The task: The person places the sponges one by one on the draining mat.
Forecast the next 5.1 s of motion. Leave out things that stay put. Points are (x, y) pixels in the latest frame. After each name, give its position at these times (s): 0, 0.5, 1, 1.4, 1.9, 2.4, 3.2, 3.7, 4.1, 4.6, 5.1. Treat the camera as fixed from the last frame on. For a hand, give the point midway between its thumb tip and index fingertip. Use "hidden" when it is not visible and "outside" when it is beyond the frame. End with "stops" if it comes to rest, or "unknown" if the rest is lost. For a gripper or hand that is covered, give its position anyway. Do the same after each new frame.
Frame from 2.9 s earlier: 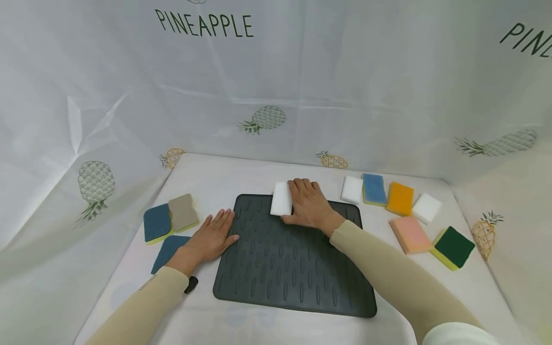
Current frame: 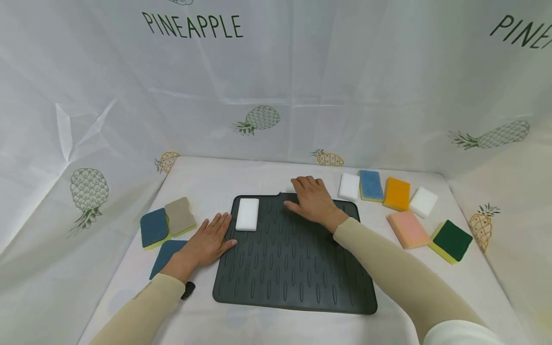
white sponge: (348, 187) (348, 187) (348, 187) (349, 185) (349, 185) (349, 183) (341, 181) (307, 194) (281, 206) (270, 214) (269, 214)
right hand: (290, 192) (351, 181) (361, 187) (361, 187) (359, 189) (360, 187) (351, 183) (314, 195) (287, 208) (275, 215) unknown

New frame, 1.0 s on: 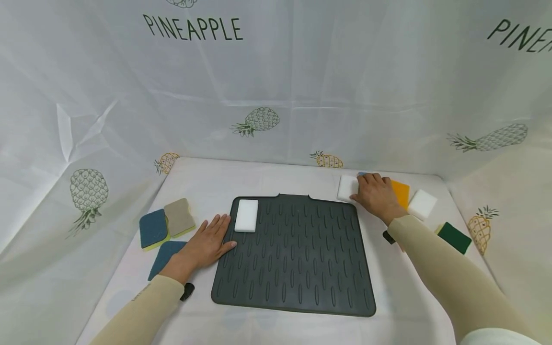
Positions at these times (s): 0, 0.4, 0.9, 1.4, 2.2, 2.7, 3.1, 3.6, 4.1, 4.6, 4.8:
white sponge: (348, 189) (348, 186) (348, 187) (348, 185) (340, 182) (306, 196) (281, 208) (269, 215) stops
right hand: (360, 189) (360, 189) (358, 190) (359, 188) (350, 185) (313, 197) (286, 209) (274, 216) unknown

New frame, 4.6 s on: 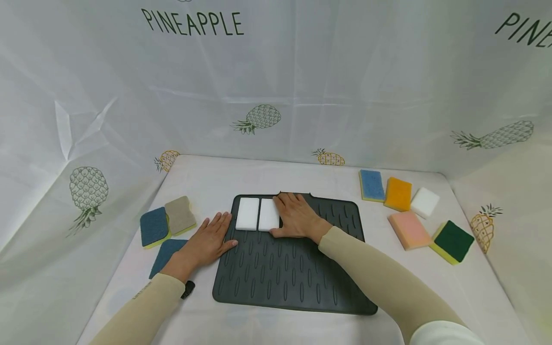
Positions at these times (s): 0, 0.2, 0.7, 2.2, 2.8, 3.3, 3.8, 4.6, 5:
light blue and yellow sponge: (372, 185) (372, 185) (372, 185) (372, 185) (375, 184) (375, 185) (374, 185) (344, 187) (322, 194)
right hand: (273, 216) (273, 216) (275, 212) (386, 190) (386, 184) (387, 186) (386, 187) (354, 190) (331, 197)

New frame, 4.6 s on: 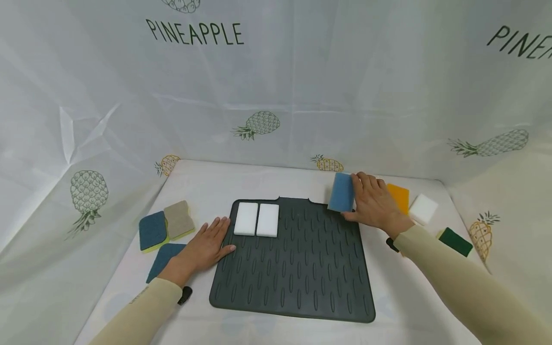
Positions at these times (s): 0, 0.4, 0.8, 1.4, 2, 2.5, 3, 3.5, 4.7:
light blue and yellow sponge: (342, 193) (320, 200) (301, 211) (293, 219) stops
right hand: (352, 196) (329, 202) (307, 213) (298, 221) (296, 220) (295, 220) (296, 219) (315, 205) (407, 205)

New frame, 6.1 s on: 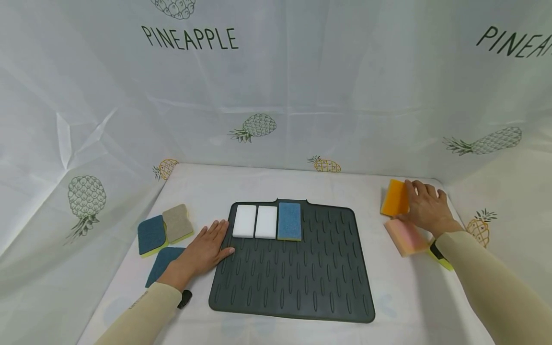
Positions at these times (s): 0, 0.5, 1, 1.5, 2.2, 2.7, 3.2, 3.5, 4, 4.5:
orange sponge: (395, 198) (390, 195) (375, 193) (351, 196) (322, 216) (316, 220) stops
right hand: (407, 201) (403, 199) (386, 196) (361, 199) (328, 217) (321, 221) stops

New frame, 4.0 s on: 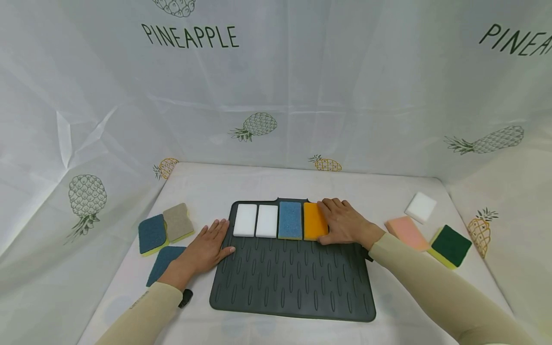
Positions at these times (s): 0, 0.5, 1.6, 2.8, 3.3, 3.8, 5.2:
pink sponge: (407, 234) (407, 234) (407, 234) (407, 234) (420, 240) (413, 237) (360, 222)
right hand: (320, 221) (319, 221) (342, 219) (422, 235) (426, 241) (423, 233) (369, 224)

